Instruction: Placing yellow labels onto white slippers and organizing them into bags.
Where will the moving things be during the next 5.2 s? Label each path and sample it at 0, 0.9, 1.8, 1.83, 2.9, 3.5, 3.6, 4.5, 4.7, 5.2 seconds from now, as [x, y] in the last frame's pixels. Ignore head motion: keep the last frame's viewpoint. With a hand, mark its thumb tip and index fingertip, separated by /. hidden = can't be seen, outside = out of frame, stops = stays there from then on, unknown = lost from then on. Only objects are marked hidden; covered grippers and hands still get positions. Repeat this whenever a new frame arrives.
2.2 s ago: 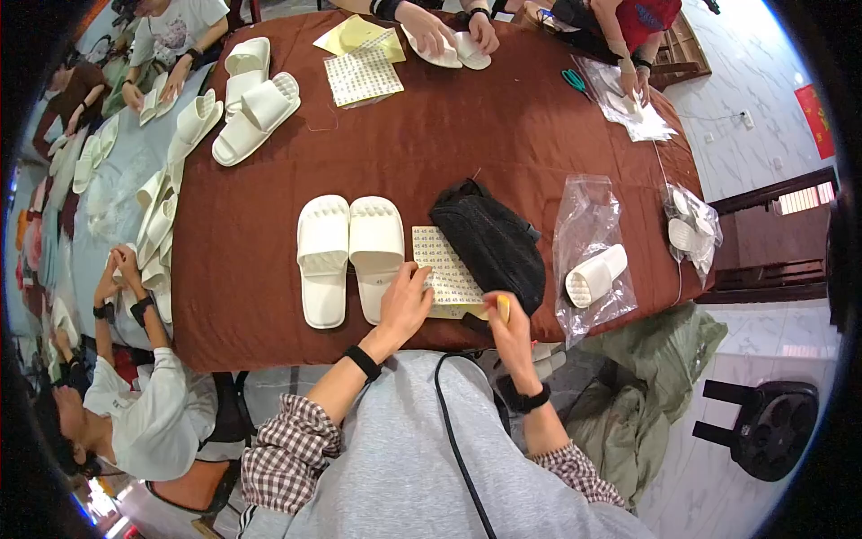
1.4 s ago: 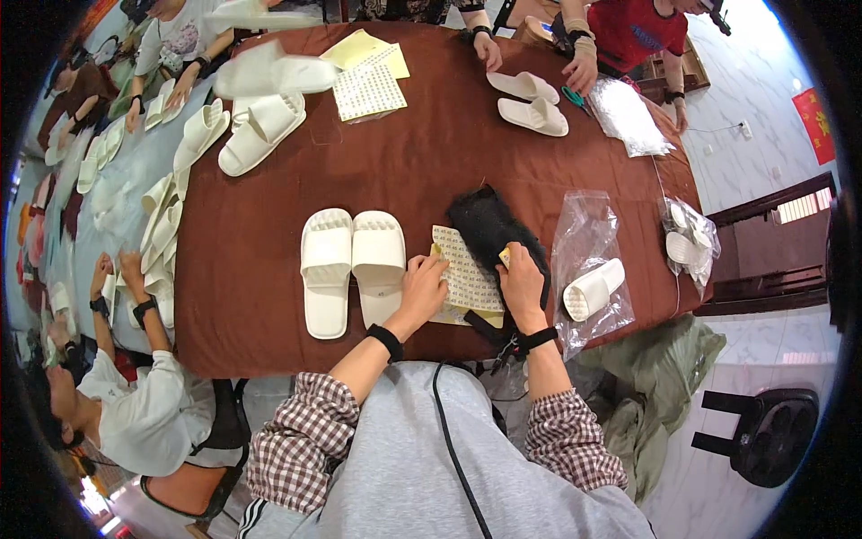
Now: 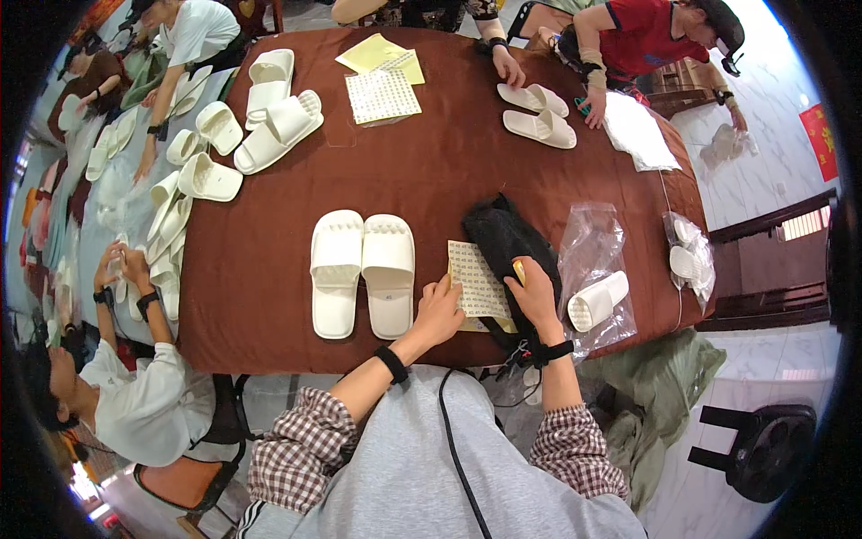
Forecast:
yellow label strip: [520, 271] [402, 318] [387, 329] [387, 329] [363, 337] [361, 338] [360, 337] [360, 336] [357, 336] [388, 344]
left hand: [459, 312]/[457, 285] [403, 323]/[402, 303] [393, 334]/[392, 323] [392, 334]/[392, 324] [360, 344]/[359, 331] [357, 343]/[357, 332] [357, 343]/[357, 331] [356, 342]/[356, 331] [353, 341]/[353, 329] [394, 354]/[393, 332]
right hand: [508, 279]/[517, 262] [402, 335]/[396, 303] [406, 331]/[408, 321] [406, 332]/[408, 323] [348, 283]/[349, 281] [367, 310]/[350, 294] [368, 308]/[350, 292] [367, 304]/[348, 285] [358, 313]/[344, 290] [390, 365]/[373, 339]

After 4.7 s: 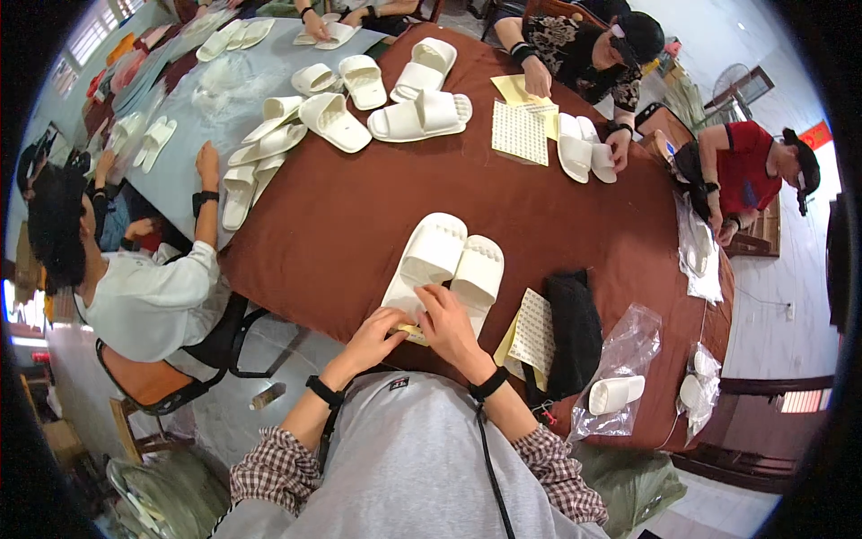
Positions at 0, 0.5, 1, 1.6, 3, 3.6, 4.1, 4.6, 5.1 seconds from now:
yellow label strip: [411, 333] [441, 353] [480, 312] [438, 307] [494, 363] [589, 345] [624, 277] [628, 258] [520, 253]
white slipper: [427, 263] [427, 263] [427, 259] [389, 243] [347, 208] [292, 134] [323, 113] stops
white slipper: [475, 280] [475, 280] [475, 290] [443, 267] [388, 237] [329, 162] stops
white slipper: hidden hidden hidden hidden [656, 232] [656, 232] [656, 232] [653, 245] [557, 213]
white slipper: hidden hidden hidden hidden [636, 247] [636, 247] [636, 247] [627, 252] [537, 260]
left hand: [406, 336]/[410, 325] [445, 364]/[452, 344] [422, 326]/[431, 293] [415, 316]/[417, 279] [375, 258]/[366, 235] [310, 179]/[312, 158] [419, 278]/[420, 240] unknown
right hand: [424, 313]/[422, 287] [432, 372]/[426, 342] [477, 323]/[483, 308] [440, 318]/[439, 303] [481, 371]/[483, 362] [568, 346]/[579, 340] [612, 278]/[613, 277] [619, 263]/[629, 258] [515, 264]/[517, 254]

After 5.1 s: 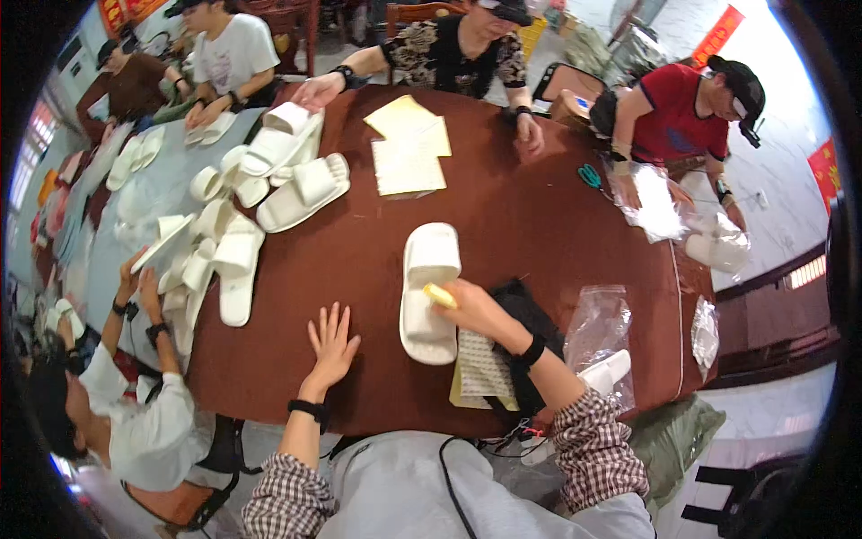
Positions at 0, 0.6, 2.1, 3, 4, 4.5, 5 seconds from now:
yellow label strip: [439, 295] [381, 397] [423, 366] [419, 391] [385, 414] [396, 412] [424, 399]
white slipper: [431, 269] [360, 342] [363, 358] stops
white slipper: [428, 323] [380, 396] [402, 362] [408, 365] [414, 356] stops
left hand: [359, 341]/[344, 310] [369, 355]/[338, 314] [359, 360]/[347, 326] [390, 404]/[371, 361] [369, 412]/[377, 403] [386, 415]/[390, 403] [380, 411]/[382, 391]
right hand: [437, 309]/[436, 297] [390, 393]/[381, 383] [441, 365]/[421, 356] [424, 398]/[413, 379] [423, 378]/[424, 374] [402, 421]/[398, 394] [407, 415]/[411, 399]

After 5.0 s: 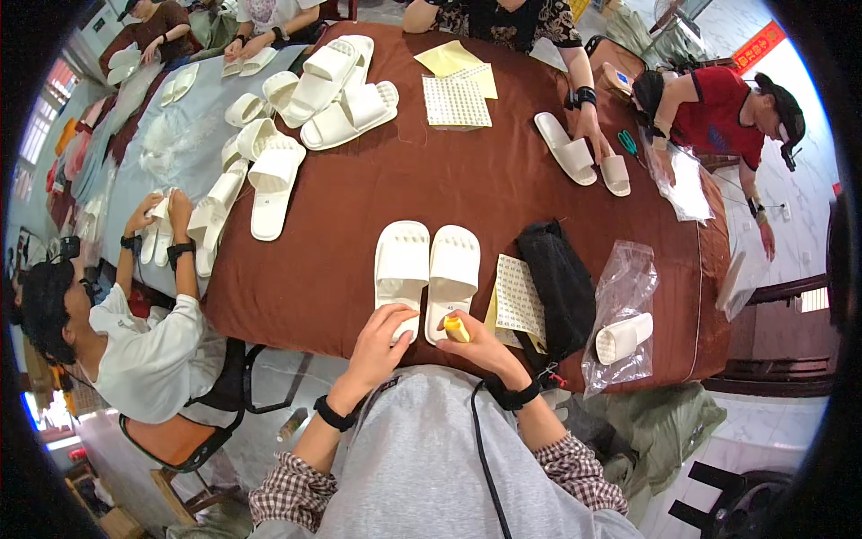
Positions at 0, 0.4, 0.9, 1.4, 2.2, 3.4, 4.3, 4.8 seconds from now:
yellow label strip: [455, 329] [444, 343] [463, 307] [454, 307] [456, 307] [411, 301] [412, 298] [405, 310]
left hand: [410, 336]/[415, 313] [437, 349]/[441, 329] [417, 348]/[431, 322] [414, 354]/[432, 331] [415, 354]/[432, 330] [391, 340]/[397, 316] stops
right hand: [437, 344]/[441, 328] [427, 356]/[437, 337] [462, 313]/[462, 304] [459, 314]/[459, 304] [456, 310]/[457, 299] [412, 307]/[414, 293] [405, 304]/[410, 291] [405, 313]/[407, 301]

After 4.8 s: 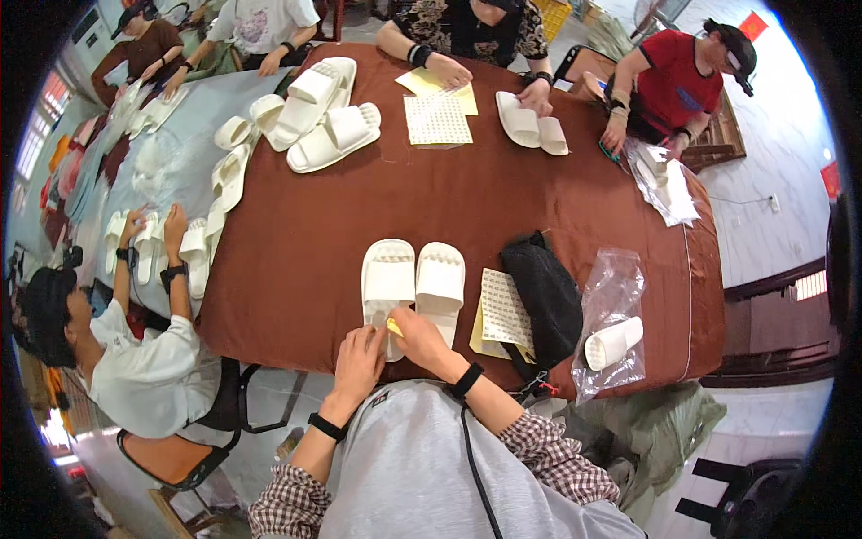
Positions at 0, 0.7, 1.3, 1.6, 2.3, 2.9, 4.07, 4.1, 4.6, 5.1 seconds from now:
yellow label strip: [395, 326] [439, 285] [479, 303] [485, 308] [483, 281] [436, 302] [424, 296] [423, 295] [419, 327] [425, 326]
white slipper: [388, 288] [387, 295] [389, 297] [370, 301] [393, 325] [387, 327] [361, 328] [360, 325] [270, 272] [239, 244]
white slipper: [439, 287] [435, 301] [449, 317] [446, 316] [450, 280] [419, 301] [392, 293] [390, 292] [274, 229] [244, 211]
left hand: [383, 356]/[384, 328] [379, 361]/[382, 335] [393, 298]/[399, 265] [376, 307]/[358, 266] [388, 360]/[364, 314] [395, 358]/[374, 312] [344, 347]/[339, 328] [341, 346]/[337, 327] [260, 299]/[260, 290] [232, 264]/[220, 267]
right hand: [395, 329]/[396, 317] [429, 303]/[435, 263] [460, 317]/[472, 279] [460, 317]/[485, 284] [458, 286]/[491, 253] [415, 309]/[438, 282] [408, 301]/[412, 284] [407, 300]/[410, 280] [413, 333]/[421, 322] [416, 331]/[423, 322]

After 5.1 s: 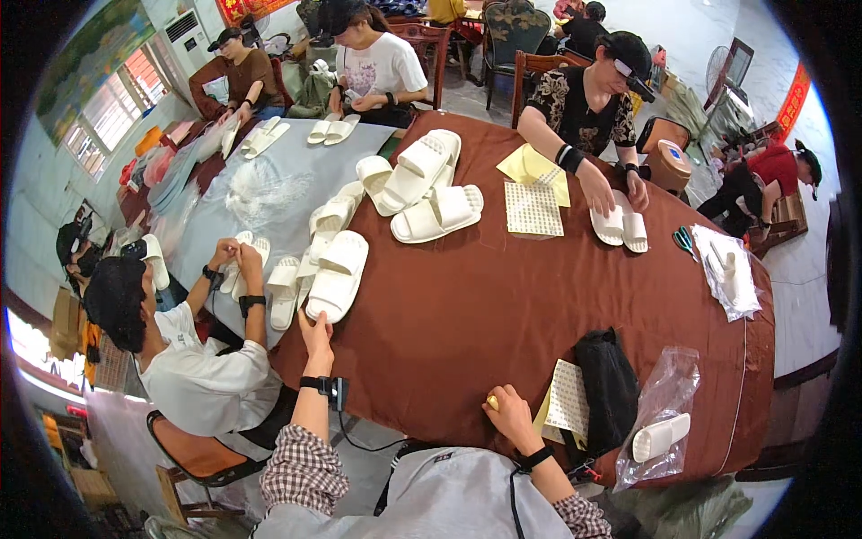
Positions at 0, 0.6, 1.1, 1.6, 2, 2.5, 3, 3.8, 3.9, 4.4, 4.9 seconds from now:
yellow label strip: [493, 402] [492, 405] [489, 407] [515, 392] [524, 391] [539, 392] [550, 366] [503, 394] [502, 393] [513, 388] [519, 390]
white slipper: [451, 209] [451, 209] [451, 213] [483, 345] [484, 381] [495, 380] [507, 394] [496, 391] stops
white slipper: [420, 222] [420, 222] [416, 222] [441, 336] [439, 385] [432, 385] [413, 386] [457, 385] stops
left hand: [321, 308]/[307, 306] [432, 258]/[428, 234] [436, 244]/[441, 235] [451, 368]/[457, 361] [454, 404]/[455, 385] [430, 393]/[429, 362] [410, 367]/[433, 347] [503, 319]/[506, 311] [499, 319]/[504, 308] [361, 417]/[354, 395] [316, 470]/[299, 458]
right hand: [484, 405]/[492, 397] [485, 408]/[494, 400] [482, 411]/[491, 401] [500, 388]/[500, 392] [511, 385]/[509, 389] [527, 390]/[531, 386] [541, 367]/[541, 359] [494, 400]/[508, 377] [494, 400]/[507, 377] [503, 393]/[515, 371] [506, 393]/[518, 372]

